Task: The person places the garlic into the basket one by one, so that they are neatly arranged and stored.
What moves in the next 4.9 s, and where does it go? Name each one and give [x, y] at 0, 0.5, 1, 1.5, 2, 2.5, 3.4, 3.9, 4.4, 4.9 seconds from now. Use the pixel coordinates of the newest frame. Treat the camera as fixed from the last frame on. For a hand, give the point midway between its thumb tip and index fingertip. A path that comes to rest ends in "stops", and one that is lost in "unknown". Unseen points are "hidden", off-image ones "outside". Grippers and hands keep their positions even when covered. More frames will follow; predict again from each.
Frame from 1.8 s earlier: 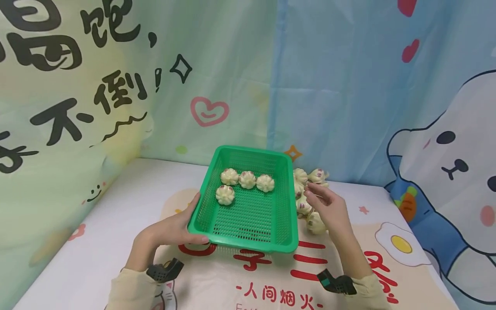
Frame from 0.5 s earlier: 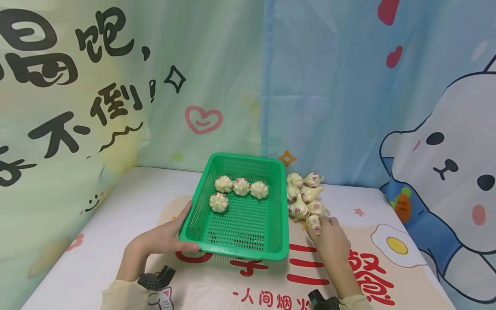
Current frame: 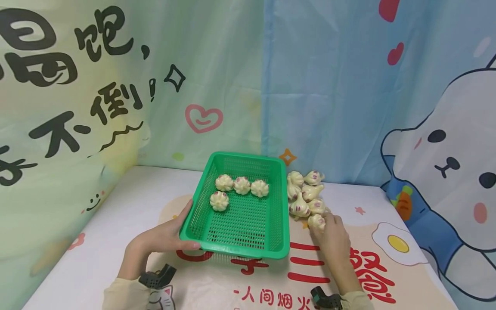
white garlic bulb with purple streaks: [316, 222] [318, 222] [320, 224] [318, 223] [318, 217] [317, 213] [305, 207] [296, 207] [285, 205] [267, 193]
right hand: [323, 218] [324, 218] [325, 219] [325, 219] [325, 216] [324, 211] [312, 205] [305, 206] [295, 205] [276, 193]

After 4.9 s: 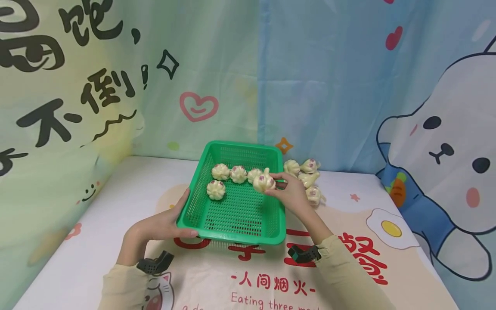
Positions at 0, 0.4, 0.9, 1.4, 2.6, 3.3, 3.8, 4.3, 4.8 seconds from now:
white garlic bulb with purple streaks: [263, 183] [256, 179] [249, 180] [240, 184] [239, 190] stops
right hand: [272, 182] [264, 178] [257, 178] [248, 182] [246, 186] [245, 185] [246, 174] [279, 162] [300, 181]

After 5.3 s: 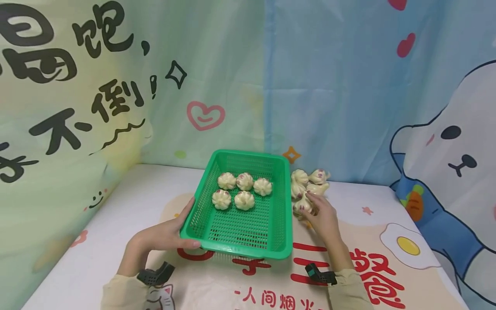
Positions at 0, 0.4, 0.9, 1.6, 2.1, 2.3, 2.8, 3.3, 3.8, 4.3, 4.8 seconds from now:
white garlic bulb with purple streaks: [302, 207] [302, 207] [301, 206] [301, 206] [300, 205] [300, 205] [304, 197] [305, 195] [306, 193] [302, 193] [292, 188]
right hand: [307, 200] [307, 202] [307, 203] [306, 204] [306, 203] [306, 202] [310, 196] [311, 193] [312, 191] [310, 190] [302, 184]

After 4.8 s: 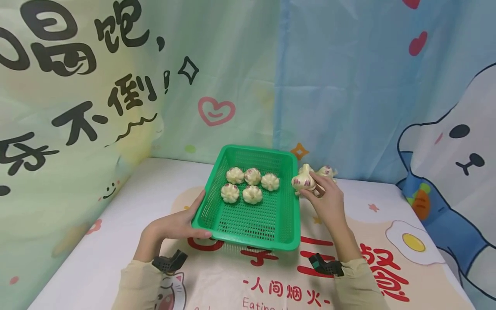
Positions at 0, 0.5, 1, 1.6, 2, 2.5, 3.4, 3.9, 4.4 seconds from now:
white garlic bulb with purple streaks: [303, 182] [284, 171] [274, 173] [270, 184] [271, 189] [267, 195] stops
right hand: [310, 180] [291, 170] [282, 171] [277, 181] [278, 184] [274, 191] stops

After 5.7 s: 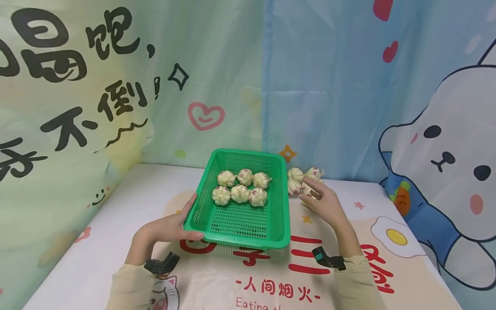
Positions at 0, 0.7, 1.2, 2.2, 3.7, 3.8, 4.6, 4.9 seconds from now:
white garlic bulb with purple streaks: [316, 203] [316, 203] [315, 203] [308, 207] [307, 210] [307, 210] [309, 206] [309, 201]
right hand: [305, 185] [325, 196] [327, 197] [316, 199] [314, 203] [315, 203] [318, 200] [319, 195]

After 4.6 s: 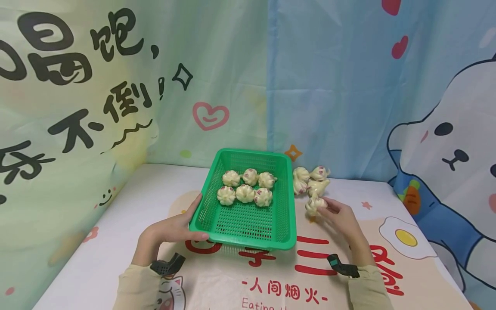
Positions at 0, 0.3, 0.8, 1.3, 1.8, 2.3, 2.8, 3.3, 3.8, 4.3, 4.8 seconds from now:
white garlic bulb with purple streaks: [315, 207] [315, 202] [314, 194] [309, 194] [295, 194] [282, 194] [266, 196] [254, 196] [244, 194] [238, 200] [238, 208]
right hand: [324, 200] [325, 195] [324, 190] [319, 189] [306, 190] [290, 190] [274, 192] [260, 191] [250, 189] [244, 195] [242, 204]

